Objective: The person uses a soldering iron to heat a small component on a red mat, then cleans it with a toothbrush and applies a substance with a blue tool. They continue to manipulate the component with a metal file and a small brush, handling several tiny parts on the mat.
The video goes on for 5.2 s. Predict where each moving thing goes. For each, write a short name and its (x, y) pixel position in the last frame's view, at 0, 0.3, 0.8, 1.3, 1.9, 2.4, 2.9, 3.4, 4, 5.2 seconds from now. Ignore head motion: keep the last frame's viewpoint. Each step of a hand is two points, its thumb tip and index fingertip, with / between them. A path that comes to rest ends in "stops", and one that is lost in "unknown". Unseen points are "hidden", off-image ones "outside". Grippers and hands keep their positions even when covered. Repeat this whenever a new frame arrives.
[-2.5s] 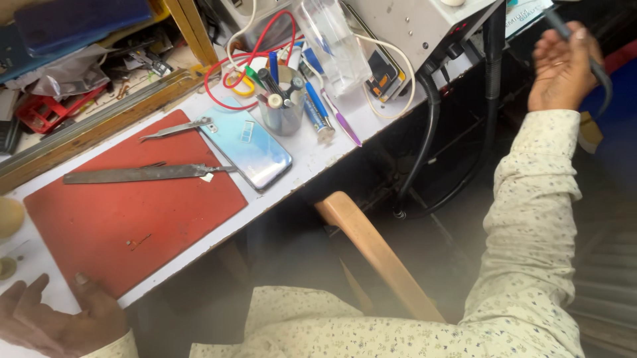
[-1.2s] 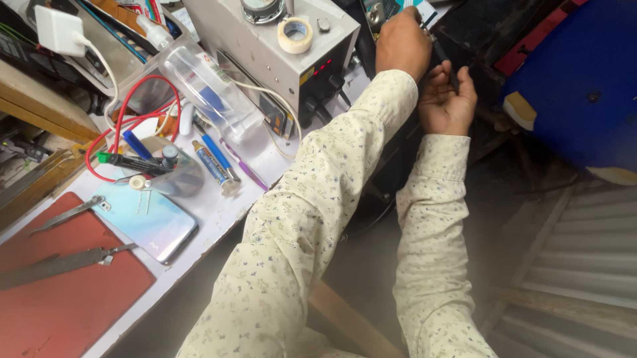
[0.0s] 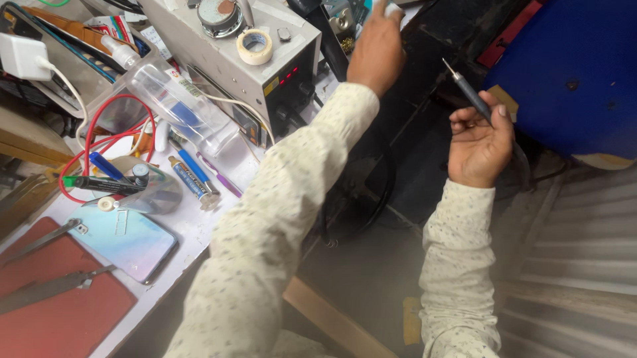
soldering iron: (474, 97) (475, 149) (313, 254) (159, 335) outside outside outside stops
right hand: (511, 93)/(489, 79) (517, 163)/(488, 149) (334, 254)/(320, 248) (167, 337)/(165, 322) outside outside outside stops

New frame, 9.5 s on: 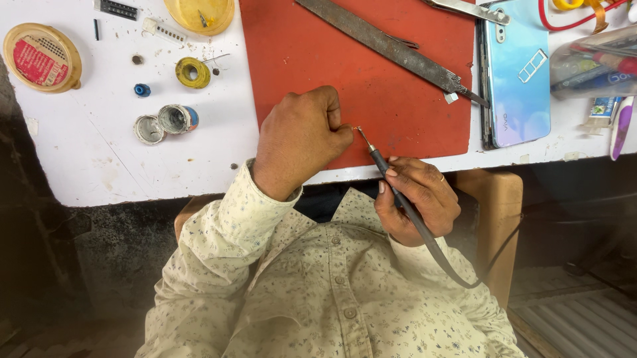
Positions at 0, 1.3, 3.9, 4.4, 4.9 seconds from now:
soldering iron: (397, 185) (422, 189) hidden hidden hidden
left hand: (343, 130)/(330, 132) (342, 130)/(328, 131) (334, 124)/(323, 118) (338, 134)/(333, 130) (342, 126)/(336, 125)
right hand: (381, 175)/(392, 170) (407, 182)/(421, 176) unknown

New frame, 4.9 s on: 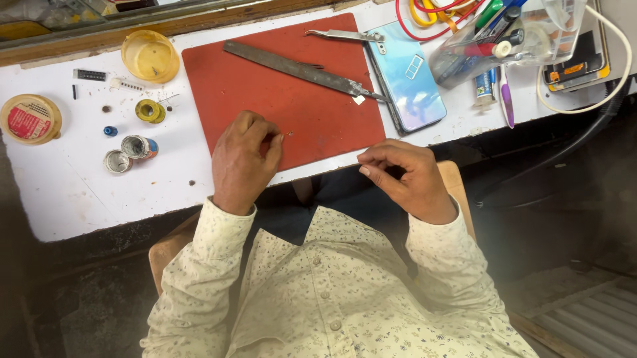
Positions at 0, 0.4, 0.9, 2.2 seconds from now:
purple and white toothbrush: (506, 94) (506, 94) (506, 88) (379, 202)
left hand: (280, 136)/(273, 136) (277, 145)/(272, 143) (275, 152)/(269, 148) (381, 215)/(380, 212)
right hand: (363, 170)/(361, 158) (481, 126)/(490, 120) (511, 104)/(524, 92) (372, 210)/(368, 185)

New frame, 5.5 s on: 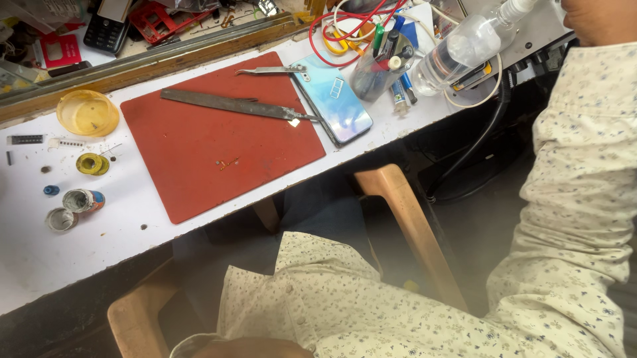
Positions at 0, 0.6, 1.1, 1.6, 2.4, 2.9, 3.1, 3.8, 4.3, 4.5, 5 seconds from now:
purple and white toothbrush: hidden hidden (411, 229) (283, 192) (263, 187) (259, 191) (271, 192) (268, 178) (267, 174) (280, 152) (273, 179)
left hand: outside outside (241, 219)/(230, 203) (229, 189)/(217, 167) (226, 188)/(217, 166) (228, 190)/(215, 170) (227, 190)/(214, 167) (229, 188)/(222, 167) (228, 188)/(221, 168) (227, 190)/(221, 168) (235, 189)/(221, 161)

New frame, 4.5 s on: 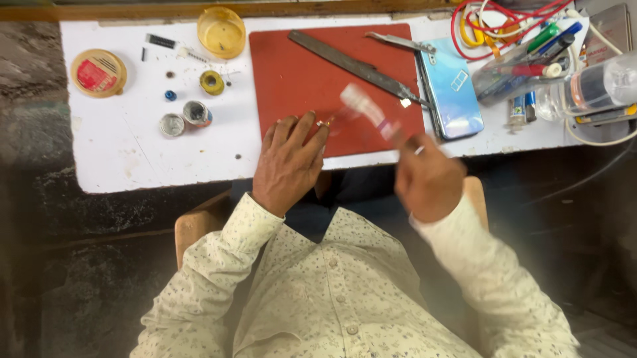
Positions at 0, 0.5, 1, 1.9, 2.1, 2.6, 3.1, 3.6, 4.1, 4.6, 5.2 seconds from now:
purple and white toothbrush: (386, 127) (371, 152) (352, 155) (352, 157) (353, 161) (458, 108) (453, 49) (456, 70) stops
tiny copper-coloured flex component: (324, 122) (328, 118) (323, 122) hidden hidden (327, 119) (336, 122) (335, 123) (338, 123) stops
left hand: (319, 148)/(322, 125) (327, 149)/(324, 118) (331, 151)/(328, 118) (331, 150)/(327, 118) (332, 150)/(327, 117) (331, 154)/(329, 122) (332, 156)/(336, 125) (332, 159)/(336, 127) (331, 151)/(333, 122) (329, 142)/(327, 122) (330, 128)/(327, 124)
right hand: (399, 155)/(385, 128) (385, 185)/(377, 156) (362, 187)/(354, 158) (362, 184)/(352, 158) (364, 190)/(355, 162) (454, 151)/(458, 123) (452, 74)/(454, 60) (372, 125)/(375, 114) (349, 128)/(353, 122) (530, 92)/(536, 88) (538, 106)/(555, 90)

